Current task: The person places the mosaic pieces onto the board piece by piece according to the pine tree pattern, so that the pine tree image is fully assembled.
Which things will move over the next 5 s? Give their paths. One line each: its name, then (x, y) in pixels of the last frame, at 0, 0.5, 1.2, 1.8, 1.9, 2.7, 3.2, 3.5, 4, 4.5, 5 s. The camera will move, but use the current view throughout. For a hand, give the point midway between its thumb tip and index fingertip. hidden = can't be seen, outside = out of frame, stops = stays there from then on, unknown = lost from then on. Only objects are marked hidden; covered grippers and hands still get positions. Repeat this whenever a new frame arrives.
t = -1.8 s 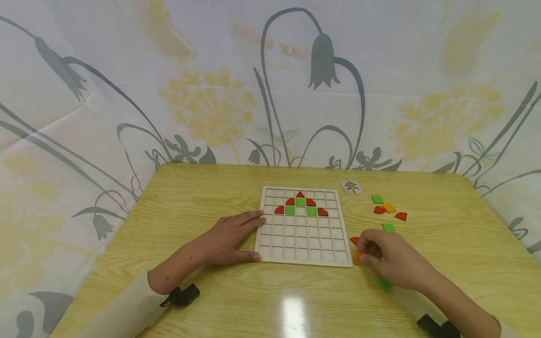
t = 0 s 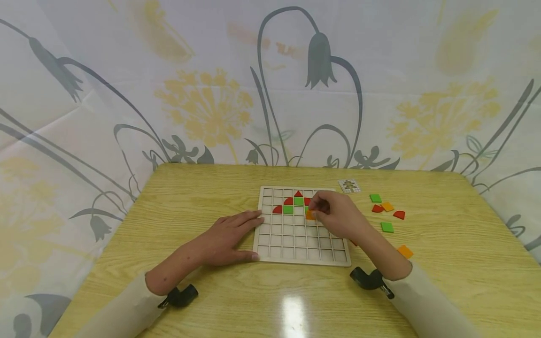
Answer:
orange square tile: (310, 215) (305, 208) (299, 210) stops
right hand: (314, 212) (308, 204) (303, 206) (302, 206) (302, 206) (321, 213) (342, 219) (350, 228) (353, 240) stops

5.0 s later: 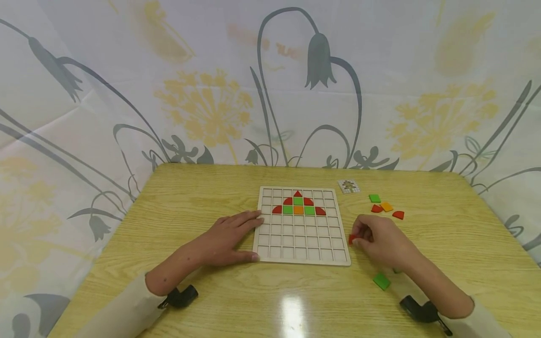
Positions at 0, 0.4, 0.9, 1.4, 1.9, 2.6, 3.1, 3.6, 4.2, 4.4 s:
red quarter-circle tile: (352, 238) (344, 234) (330, 228) (319, 221) (312, 220) stops
right hand: (354, 238) (346, 233) (333, 227) (323, 220) (316, 217) (314, 217) (315, 216) (333, 216) (366, 221) (372, 224)

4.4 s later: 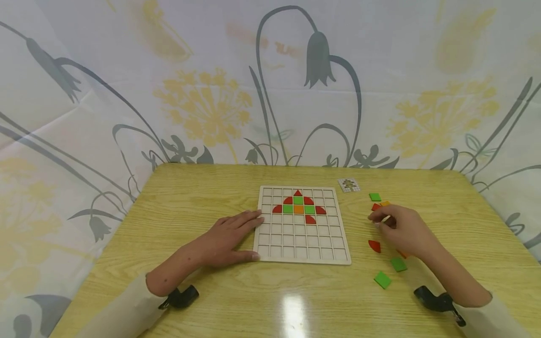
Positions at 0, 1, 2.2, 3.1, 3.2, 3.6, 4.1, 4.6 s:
red quarter-circle tile: (374, 246) (374, 243) (377, 241) (355, 235) (351, 233) (338, 230) (319, 227) (305, 220)
right hand: (372, 223) (372, 244) (373, 243) (353, 237) (350, 236) (338, 231) (322, 225) (308, 219)

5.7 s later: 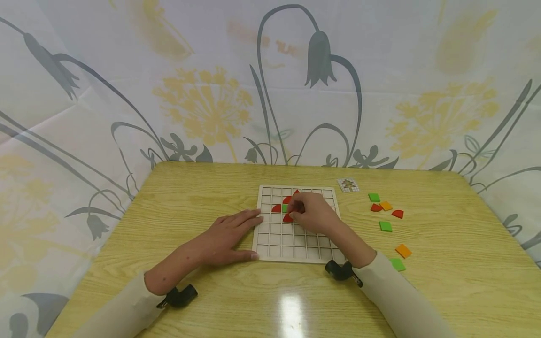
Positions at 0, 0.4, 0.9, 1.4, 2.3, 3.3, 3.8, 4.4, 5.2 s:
green square tile: (385, 226) (385, 226) (385, 226) (385, 226) hidden (383, 225) (381, 227) (375, 226) (354, 218)
right hand: (293, 214) (291, 215) (293, 215) (308, 216) (355, 218) (379, 224) (381, 226) (376, 222) (354, 214)

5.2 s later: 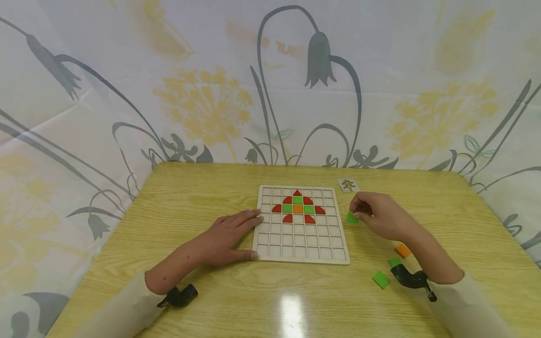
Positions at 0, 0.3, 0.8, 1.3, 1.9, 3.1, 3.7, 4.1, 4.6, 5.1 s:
green square tile: (353, 218) (340, 217) (318, 217) (302, 214) (299, 218) stops
right hand: (354, 214) (341, 214) (318, 213) (302, 211) (300, 213) (319, 216) (348, 216) (372, 215) (393, 213) (396, 214)

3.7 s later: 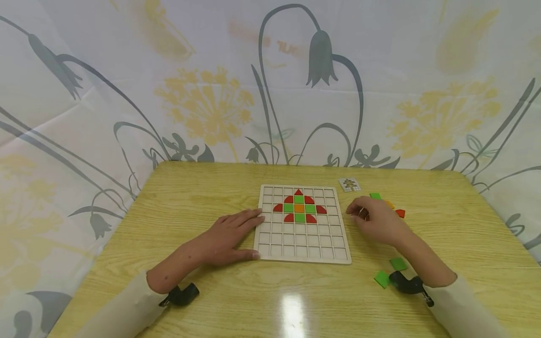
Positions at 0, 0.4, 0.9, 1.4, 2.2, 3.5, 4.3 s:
red quarter-circle tile: (401, 213) (401, 213) (401, 213) (399, 213) (397, 213) (353, 214) (329, 219)
right hand: (349, 216) (374, 215) (394, 212) (398, 214) (395, 216) (351, 214) (329, 218)

